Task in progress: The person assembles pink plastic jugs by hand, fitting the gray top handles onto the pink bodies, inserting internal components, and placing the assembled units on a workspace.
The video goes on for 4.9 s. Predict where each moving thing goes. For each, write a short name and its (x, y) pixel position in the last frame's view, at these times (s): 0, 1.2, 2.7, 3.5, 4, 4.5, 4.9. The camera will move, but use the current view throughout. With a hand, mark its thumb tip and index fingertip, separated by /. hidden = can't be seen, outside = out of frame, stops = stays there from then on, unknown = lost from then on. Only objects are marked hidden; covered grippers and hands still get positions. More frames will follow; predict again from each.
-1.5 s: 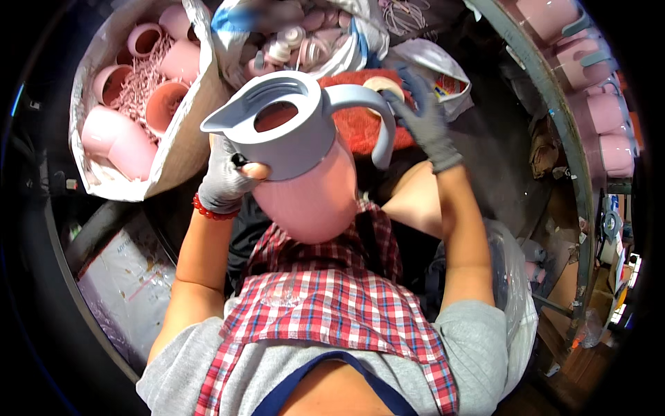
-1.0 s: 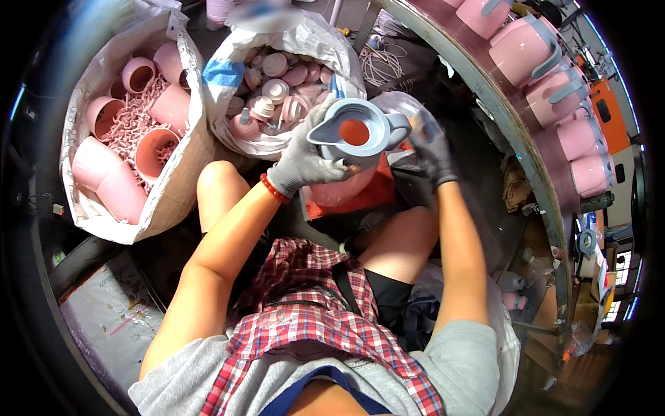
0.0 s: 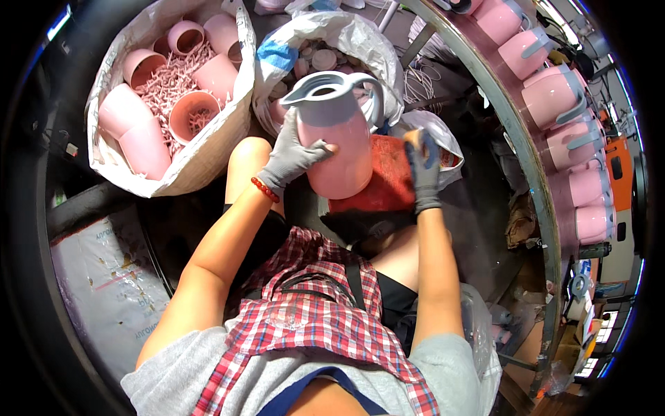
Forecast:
pink jug with gray handle: (332, 137) (425, 126) (347, 267) (383, 173) (402, 214) (577, 131) (555, 111)
cream ring-shaped tapping block: (416, 140) (391, 164) stops
pink and white jug lid: hidden hidden hidden (298, 68) (352, 121) (622, 119) hidden
left hand: (335, 146)/(313, 102) (298, 111)/(276, 95) (344, 362)/(371, 362) (302, 92)/(303, 59) (343, 117)/(352, 75) (256, 77)/(255, 68) (244, 84)/(241, 78)
right hand: (406, 147)/(424, 133) (463, 166)/(456, 154) (354, 201)/(343, 185) (346, 191)/(353, 141) (421, 189)/(417, 177) (602, 152)/(593, 147) (573, 115)/(572, 109)

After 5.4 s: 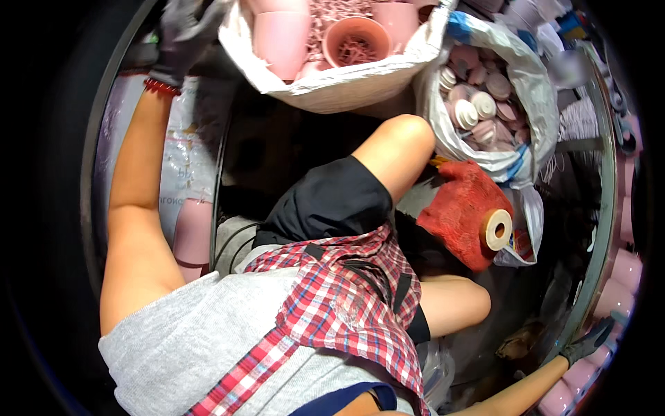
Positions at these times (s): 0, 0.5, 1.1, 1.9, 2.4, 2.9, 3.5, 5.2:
pink jug body: (193, 231) (213, 233) (327, 134) (379, 215) (404, 221) (408, 268) (405, 251) (369, 277)
left hand: (228, 9)/outside (218, 207)/(198, 186) (319, 212)/(327, 134) (388, 243)/(359, 179) (435, 144)/(440, 166) (464, 250)/(460, 236) (442, 262)/(463, 221) (399, 297)/(450, 249)
right hand: (606, 318)/(612, 312) (603, 253)/(613, 228) (457, 255)/(507, 209) (604, 259)/(623, 220) (455, 368)/(465, 357) (379, 341)/(381, 343) (383, 325)/(393, 323) (482, 321)/(485, 297)

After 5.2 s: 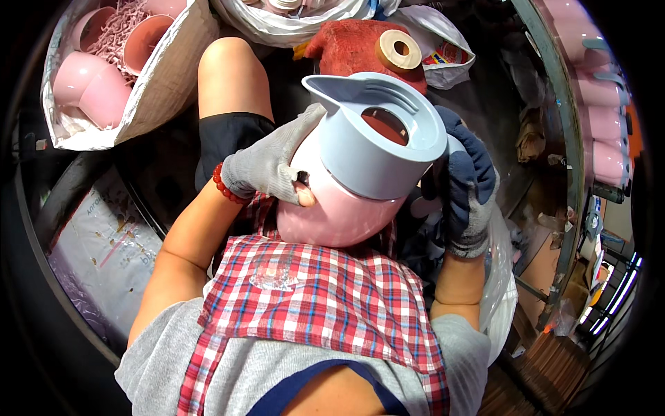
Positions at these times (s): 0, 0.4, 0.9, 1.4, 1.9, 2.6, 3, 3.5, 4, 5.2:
cream ring-shaped tapping block: (399, 51) (399, 51) (399, 51) (388, 62) hidden (475, 21) (409, 46) stops
pink jug body: (330, 203) (332, 208) (332, 193) (366, 92) (379, 59) (344, 47) (331, 18) (444, 36) (460, 47) (456, 70)
gray jug top with handle: (380, 130) (372, 132) (356, 121) (367, 20) (416, 14) outside outside (495, 24) outside (374, 19)
left hand: (311, 210)/(347, 111) (369, 177)/(386, 80) (355, 156)/(352, 67) (379, 76)/outside (412, 54)/outside (348, 38)/outside outside outside (288, 6)/outside (304, 10)/outside
right hand: (457, 155)/(442, 125) (441, 148)/(423, 122) (445, 118)/(421, 91) (375, 64)/(393, 33) unknown

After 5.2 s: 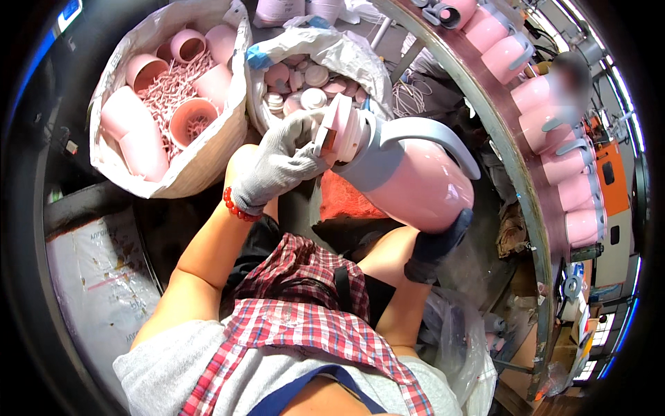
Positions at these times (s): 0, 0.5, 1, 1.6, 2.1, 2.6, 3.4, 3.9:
pink jug body: (418, 185) (417, 199) (405, 196) (385, 215) (391, 214) (395, 213) (385, 241) (377, 262)
gray jug top with handle: (364, 149) (332, 184) (335, 169) (317, 166) (330, 179) (327, 174) (379, 281) (428, 254)
pink and white jug lid: (339, 129) (307, 182) (312, 148) (296, 126) (298, 155) hidden hidden (340, 203)
left hand: (328, 156)/(324, 117) (310, 166)/(321, 160) (314, 170)/(316, 144) (297, 135)/(309, 125) (312, 166)/(314, 149) (304, 181)/(328, 130) (342, 270)/(373, 246) (354, 209)/(395, 172)
right hand: (435, 214)/(460, 207) (456, 242)/(464, 238) (452, 229)/(460, 214) (436, 240)/(436, 217) (435, 234)/(441, 219) (484, 209)/(442, 170) (366, 196)/(347, 191) (387, 253)/(398, 203)

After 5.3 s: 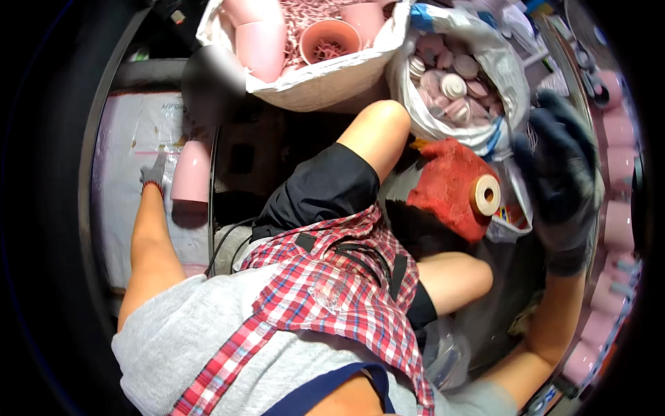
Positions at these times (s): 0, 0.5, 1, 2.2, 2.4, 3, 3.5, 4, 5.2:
pink jug body: (191, 173) (198, 178) (147, 100) (393, 239) (414, 207) (380, 214) (335, 215) (355, 230) (369, 236)
pink plastic sprue: hidden hidden (162, 49) (449, 243) (451, 189) (398, 223) (367, 222) hidden (382, 205)
left hand: (156, 163)/(135, 174) (180, 185)/(164, 174) (157, 126)/(133, 103) (362, 284)/(374, 245) (383, 261)/(360, 233) (330, 304)/(333, 240) (314, 258)/(274, 211) (337, 313)/(295, 244) (328, 329)/(304, 266)
right hand: (553, 145)/(565, 113) (544, 210)/(561, 169) (548, 286)/(583, 247) (445, 237)/(445, 228) (494, 174)/(484, 159) (375, 332)/(361, 308) (406, 200)/(422, 119) (401, 246)/(392, 206) (413, 286)/(385, 270)

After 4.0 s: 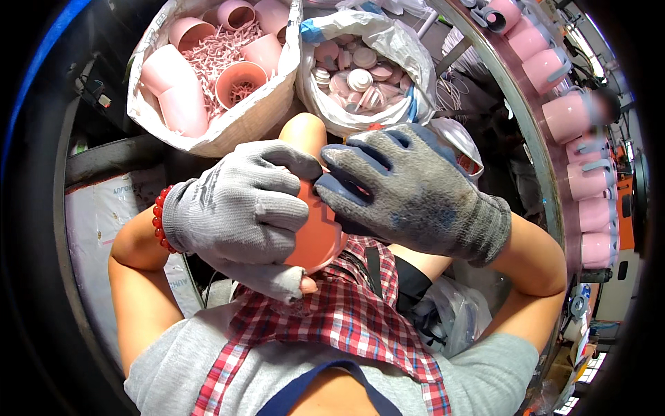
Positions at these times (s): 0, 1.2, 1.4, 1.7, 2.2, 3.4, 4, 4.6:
gray jug top with handle: (591, 110) (591, 110) (591, 110) (591, 110) (591, 110) (591, 110) (591, 110) (479, 221)
pink jug body: (315, 231) (329, 231) (327, 236) (196, 182) (328, 224) (302, 205) (344, 221) (360, 231)
pink plastic sprue: hidden (322, 196) (335, 200) hidden hidden hidden hidden hidden
left hand: (307, 289)/(254, 242) (308, 309)/(269, 261) (310, 309)/(272, 264) (157, 156)/(147, 170) (327, 210)/(294, 215) (335, 139)/(347, 150) (333, 190)/(370, 171) (355, 240)/(372, 160)
right hand: (346, 221)/(322, 188) (377, 254)/(346, 249) (373, 258)/(354, 251) (540, 164)/(534, 155) (352, 121)/(348, 64) (403, 324)/(405, 330) (444, 352)/(445, 352) (482, 218)/(491, 164)

